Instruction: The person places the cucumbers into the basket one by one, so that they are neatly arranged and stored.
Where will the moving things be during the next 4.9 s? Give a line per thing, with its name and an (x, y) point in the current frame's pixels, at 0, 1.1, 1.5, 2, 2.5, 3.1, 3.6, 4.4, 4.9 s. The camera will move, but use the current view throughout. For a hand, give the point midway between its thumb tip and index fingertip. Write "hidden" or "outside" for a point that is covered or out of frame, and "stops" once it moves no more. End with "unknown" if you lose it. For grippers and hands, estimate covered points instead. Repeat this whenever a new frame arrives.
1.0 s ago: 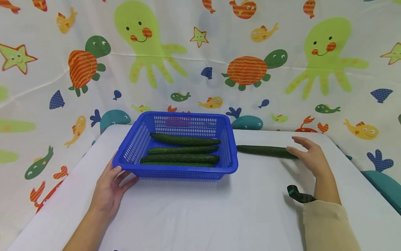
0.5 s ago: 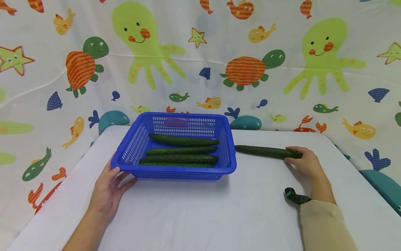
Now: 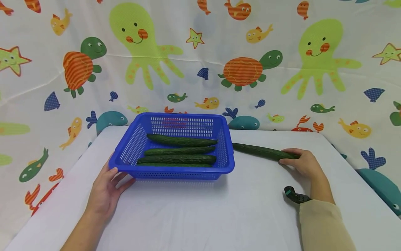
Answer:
long dark green cucumber: (266, 153) (267, 150) (268, 146) (269, 137) (268, 127) (246, 121) (226, 117) (205, 104) (191, 108)
right hand: (278, 157) (279, 152) (280, 149) (283, 140) (285, 133) (263, 125) (243, 117) (221, 105) (208, 109)

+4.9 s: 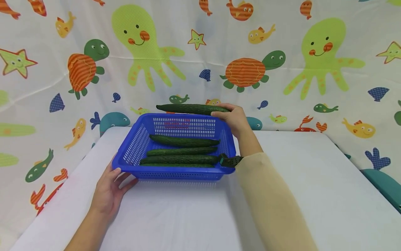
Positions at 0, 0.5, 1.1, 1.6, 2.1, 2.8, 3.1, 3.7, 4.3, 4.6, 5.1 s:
long dark green cucumber: (194, 109) (191, 118) (190, 124) (189, 128) (187, 129) (183, 132) (184, 134) (183, 137) stops
right hand: (210, 109) (204, 116) (202, 119) (199, 123) (196, 126) (195, 129) (202, 125) (198, 141) (195, 142) (195, 132) (213, 125)

